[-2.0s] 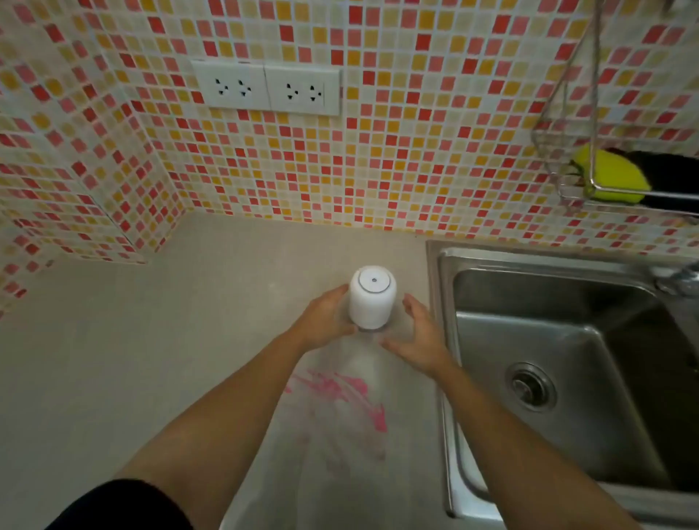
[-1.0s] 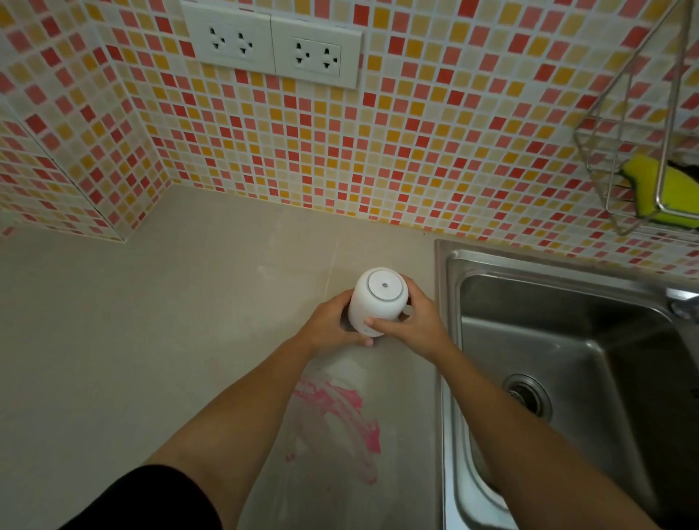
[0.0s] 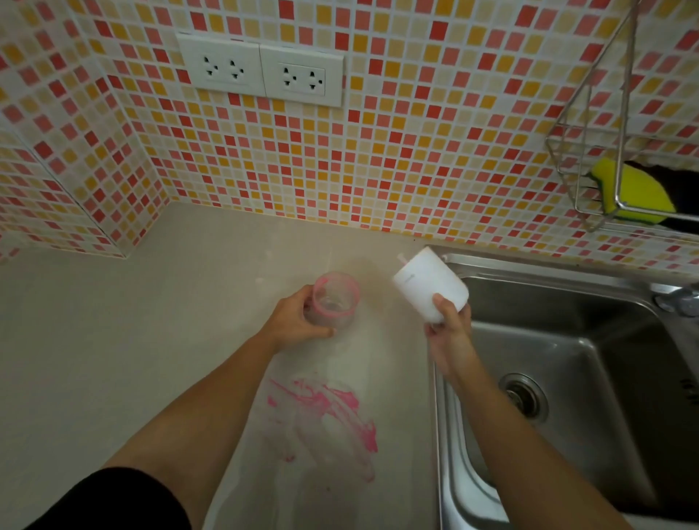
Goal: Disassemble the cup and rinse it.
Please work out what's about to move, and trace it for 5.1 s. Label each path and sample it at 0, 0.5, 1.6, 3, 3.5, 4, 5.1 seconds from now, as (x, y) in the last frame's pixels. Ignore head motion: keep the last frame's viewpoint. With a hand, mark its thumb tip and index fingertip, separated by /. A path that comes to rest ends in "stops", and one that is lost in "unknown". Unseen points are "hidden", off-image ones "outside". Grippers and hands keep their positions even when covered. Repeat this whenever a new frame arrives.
white cup-shaped cover: (430, 284) (378, 301) (369, 316) stops
clear plastic cup: (334, 298) (305, 294) (589, 324) (665, 321) (688, 319) (691, 344) (695, 348)
thin white stick (toothbrush): (402, 258) (376, 283) (388, 309) stops
chrome faucet handle: hidden hidden outside outside (694, 308) stops
left hand: (337, 334)/(327, 292) (304, 331)/(297, 285) (601, 369)/(579, 298) (685, 361)/(650, 307) outside/(682, 308) outside/(672, 329) outside/(686, 333)
right hand: (433, 301)/(445, 283) (362, 332)/(394, 298) (616, 360)/(631, 335) outside (689, 354)/outside (691, 364)/(697, 340) (690, 368)/(698, 342)

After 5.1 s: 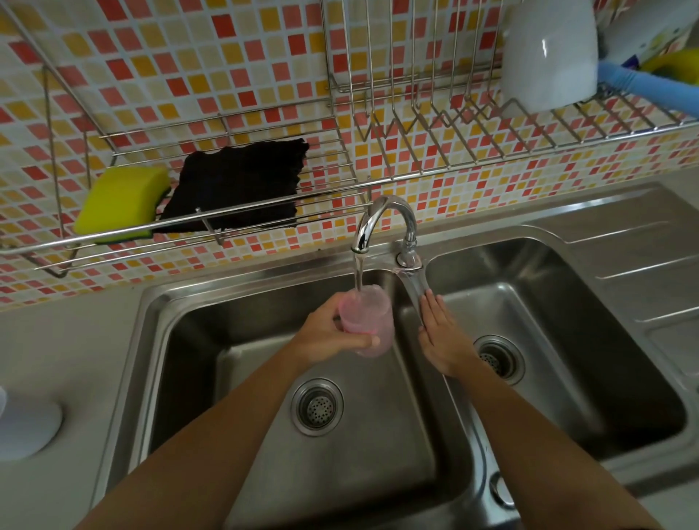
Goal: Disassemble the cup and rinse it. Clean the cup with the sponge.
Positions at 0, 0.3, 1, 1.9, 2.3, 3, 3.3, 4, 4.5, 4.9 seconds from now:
clear plastic cup: (367, 319) (365, 305) (360, 298) (321, 365) (293, 354) (251, 350) (187, 360) (134, 381) (197, 355) (220, 338)
yellow and green sponge: (122, 202) (122, 202) (122, 202) (122, 202) (122, 202) (122, 202) (117, 204) outside (247, 347) (249, 334)
left hand: (375, 345)/(365, 303) (382, 335)/(362, 286) (375, 328)/(356, 278) (321, 386)/(316, 336) (279, 363)/(301, 318) (274, 378)/(234, 335) (212, 392)/(174, 348) (170, 413)/(121, 350) (239, 383)/(182, 306) (259, 368)/(195, 286)
right hand: (419, 325)/(425, 293) (419, 325)/(423, 294) (407, 265)/(409, 263) (429, 338)/(438, 309) (429, 340)/(438, 309) (291, 244)/(290, 229) (89, 192)/(114, 154) outside (267, 392)/(206, 349) (260, 347)/(233, 346)

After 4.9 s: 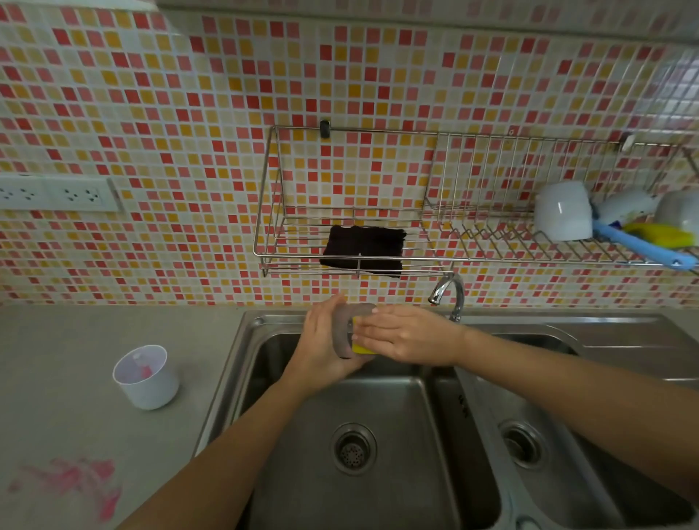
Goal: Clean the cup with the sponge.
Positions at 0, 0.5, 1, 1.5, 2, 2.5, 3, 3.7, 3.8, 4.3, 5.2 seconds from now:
clear plastic cup: (352, 330) (352, 332) (359, 319) (362, 330) (364, 333) (364, 336) (370, 326) (375, 336) (370, 330) (370, 333) (359, 325)
yellow and green sponge: (364, 335) (365, 345) (369, 328) (391, 319) (390, 332) (393, 322) (382, 342) (386, 356) (399, 327) (396, 332) (415, 337)
left hand: (372, 354)/(345, 296) (355, 357)/(342, 303) (374, 335)/(340, 294) (374, 358)/(354, 300) (374, 362)/(350, 308) (374, 367)/(361, 298) (377, 353)/(356, 302) (389, 367)/(363, 311) (388, 365)/(359, 307) (391, 366)/(362, 310) (376, 351)/(342, 311)
right hand: (377, 340)/(357, 338) (389, 348)/(359, 348) (391, 346)/(366, 331) (404, 362)/(376, 356) (402, 363)/(376, 349) (411, 365)/(382, 357) (401, 355)/(373, 333) (404, 370)/(379, 352) (414, 370)/(389, 356) (406, 367)/(381, 354) (403, 339)/(390, 309)

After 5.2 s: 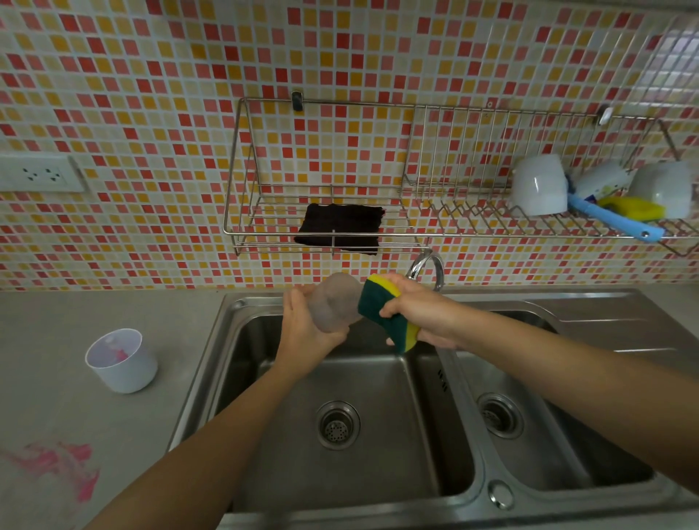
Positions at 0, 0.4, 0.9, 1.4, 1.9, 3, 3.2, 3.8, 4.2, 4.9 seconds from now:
clear plastic cup: (335, 303) (297, 306) (242, 310) (333, 314) (381, 320) (404, 340) (409, 335) (410, 326) stops
yellow and green sponge: (389, 313) (334, 223) (267, 215) stops
left hand: (352, 328)/(317, 289) (326, 337)/(295, 290) (271, 342)/(241, 288) (356, 351)/(330, 293) (401, 336)/(374, 314) (415, 342)/(402, 324) (411, 341)/(402, 317) (413, 339)/(409, 310) (414, 341)/(408, 309) (411, 338)/(405, 303)
right hand: (377, 314)/(365, 286) (337, 210)/(326, 181) (246, 210)/(259, 192) (380, 162)/(378, 155) (440, 325)/(457, 301) (439, 356)/(454, 342) stops

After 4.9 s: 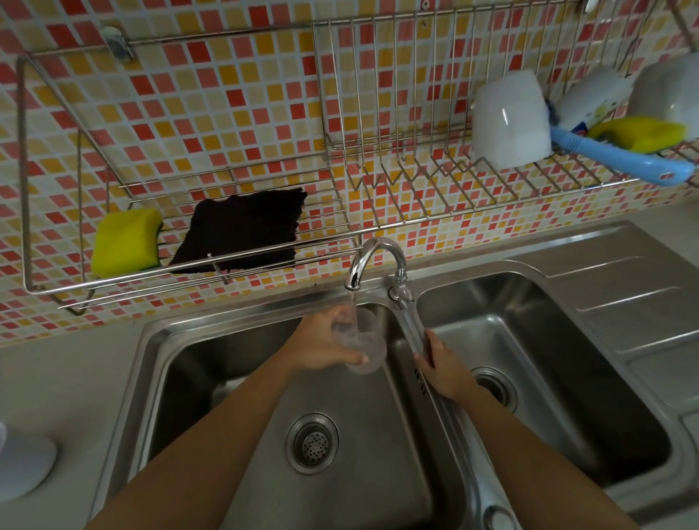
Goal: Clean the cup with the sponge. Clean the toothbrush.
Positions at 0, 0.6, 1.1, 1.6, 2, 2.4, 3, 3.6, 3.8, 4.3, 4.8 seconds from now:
white cup-shaped cover: (22, 462) (22, 462) (22, 462) (22, 462) (22, 462) (22, 462) (22, 462) (4, 459) (4, 459) outside outside
clear plastic cup: (360, 340) (361, 338) (337, 389) (294, 354) (258, 413) outside outside outside stops
left hand: (368, 357)/(357, 306) (366, 358)/(358, 305) (329, 397)/(327, 351) (301, 403)/(328, 381) (267, 449)/(241, 395) outside outside outside outside outside outside
right hand: (414, 351)/(428, 324) (406, 287)/(405, 293) (400, 371)/(414, 339) (407, 373)/(415, 341) (356, 385)/(371, 350) (135, 466)/(168, 422) (61, 503)/(103, 446) outside/(26, 435) outside/(23, 436) outside/(41, 421) outside

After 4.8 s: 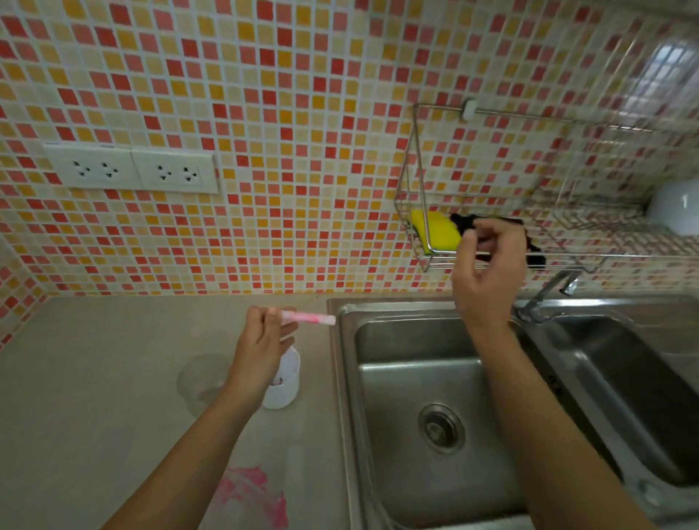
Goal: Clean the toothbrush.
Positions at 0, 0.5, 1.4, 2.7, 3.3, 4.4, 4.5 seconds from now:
yellow and green sponge: (435, 231) (434, 210) (598, 317) (608, 334) (639, 324) (550, 335) (542, 327)
thin white stick (toothbrush): (304, 318) (357, 317) (554, 344) (559, 348) (579, 336) (526, 337) (522, 338)
left hand: (278, 306)/(287, 313) (327, 318)/(342, 324) (550, 356)/(562, 357) (563, 359)/(567, 353) (581, 352)/(575, 349) (526, 343)/(523, 346) (523, 344)/(519, 348)
right hand: (467, 222)/(474, 209) (431, 212)/(443, 192) (594, 337)/(580, 295) (612, 343)/(599, 304) (619, 338)/(639, 300) (543, 345)/(551, 313) (537, 339)/(546, 306)

